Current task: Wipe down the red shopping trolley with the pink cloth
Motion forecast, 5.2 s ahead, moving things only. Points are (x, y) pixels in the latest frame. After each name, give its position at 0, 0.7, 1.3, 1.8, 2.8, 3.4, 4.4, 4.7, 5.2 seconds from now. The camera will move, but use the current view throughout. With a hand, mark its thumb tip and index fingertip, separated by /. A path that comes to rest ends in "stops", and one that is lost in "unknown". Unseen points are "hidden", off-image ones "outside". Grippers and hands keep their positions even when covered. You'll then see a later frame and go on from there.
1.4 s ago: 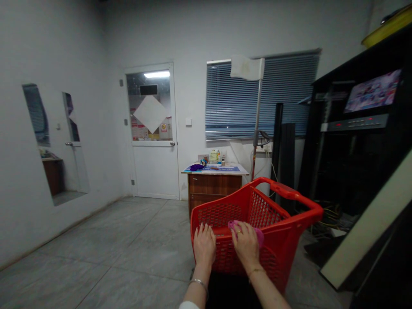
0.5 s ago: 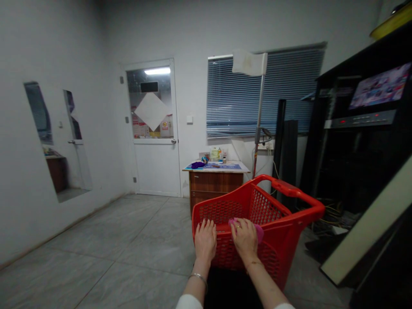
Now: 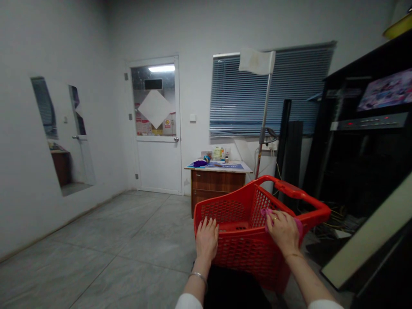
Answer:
pink cloth: (282, 222) (280, 223) (251, 226) (256, 228) (236, 230) (263, 226) (240, 230) (262, 226) (250, 229)
right hand: (268, 216)/(268, 215) (264, 218)/(264, 216) (244, 224)/(241, 220) (245, 224)/(243, 219) (227, 228)/(224, 223) (253, 223)/(251, 218) (231, 227)/(228, 223) (253, 222)/(252, 220) (241, 225)/(239, 222)

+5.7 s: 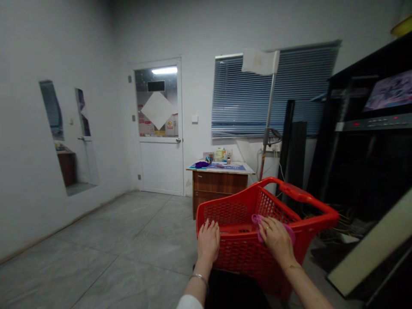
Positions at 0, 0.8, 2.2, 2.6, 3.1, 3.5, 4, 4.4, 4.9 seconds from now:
pink cloth: (273, 227) (266, 227) (241, 232) (280, 225) (241, 231) (280, 226) (253, 230) (266, 229) (262, 228)
right hand: (260, 225)/(257, 221) (254, 226)/(252, 219) (231, 228)/(229, 224) (265, 223)/(263, 218) (231, 228)/(229, 224) (265, 221)/(265, 218) (246, 229)/(243, 223) (254, 225)/(252, 221) (252, 226)/(250, 220)

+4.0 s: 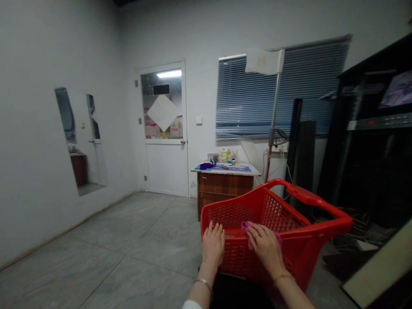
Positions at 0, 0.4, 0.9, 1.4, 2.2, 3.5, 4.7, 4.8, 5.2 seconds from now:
red shopping trolley: (261, 239) (265, 240) (263, 238) (263, 238) (263, 236) (260, 236) (229, 234) stops
pink cloth: (260, 234) (274, 234) (270, 233) (245, 235) (260, 232) (271, 230) (250, 227) (248, 227) (264, 216)
left hand: (222, 233)/(223, 226) (223, 233)/(224, 226) (222, 231)/(223, 225) (222, 231)/(223, 224) (221, 231)/(223, 225) (217, 230)/(218, 223) (206, 228)/(207, 222) (220, 227)/(221, 220) (230, 227)/(231, 220)
right hand: (253, 233)/(249, 227) (260, 230)/(259, 225) (259, 230)/(256, 224) (236, 231)/(233, 226) (250, 230)/(247, 224) (262, 230)/(257, 221) (237, 222)/(235, 219) (236, 222)/(234, 218) (261, 213)/(260, 210)

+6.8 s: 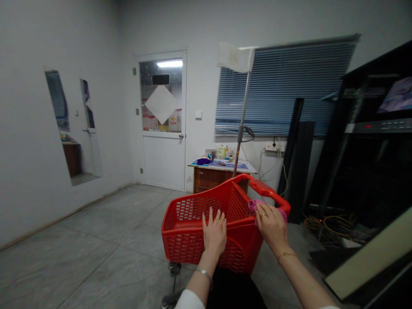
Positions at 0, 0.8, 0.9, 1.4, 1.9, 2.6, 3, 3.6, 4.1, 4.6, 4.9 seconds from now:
pink cloth: (267, 212) (258, 214) (267, 209) (261, 215) (268, 216) (269, 215) (287, 210) (289, 209) (259, 218) (267, 216) (272, 211)
right hand: (259, 211)/(257, 202) (254, 213)/(251, 206) (265, 209)/(263, 202) (252, 215)/(249, 207) (255, 213)/(254, 206) (258, 212)/(256, 205) (274, 204)/(273, 199) (275, 203)/(274, 198) (250, 215)/(246, 209) (256, 210)/(254, 205) (264, 207)/(261, 202)

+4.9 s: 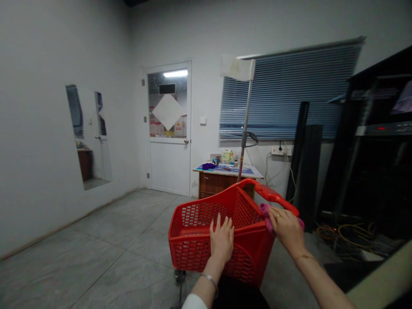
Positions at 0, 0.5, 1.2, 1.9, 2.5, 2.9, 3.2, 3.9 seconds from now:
pink cloth: (279, 218) (268, 224) (275, 226) (292, 224) (275, 225) (285, 228) (290, 224) (296, 222)
right hand: (271, 214)/(268, 209) (258, 222)/(254, 215) (266, 223)/(263, 215) (277, 218)/(276, 211) (266, 223)/(262, 214) (269, 223)/(267, 212) (278, 220)/(275, 211) (281, 219)/(277, 209)

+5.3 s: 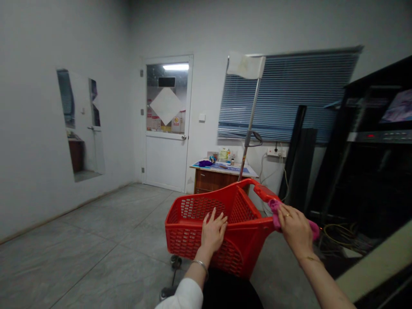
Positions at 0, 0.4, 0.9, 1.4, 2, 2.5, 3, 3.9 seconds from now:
pink cloth: (292, 219) (269, 222) (275, 223) (287, 219) (285, 219) (261, 223) (274, 224) (258, 223)
right hand: (277, 214)/(274, 206) (257, 219)/(255, 211) (260, 217)/(259, 209) (272, 213)/(271, 206) (271, 216)/(271, 207) (250, 221)/(247, 212) (260, 218)/(258, 209) (246, 220)/(244, 211)

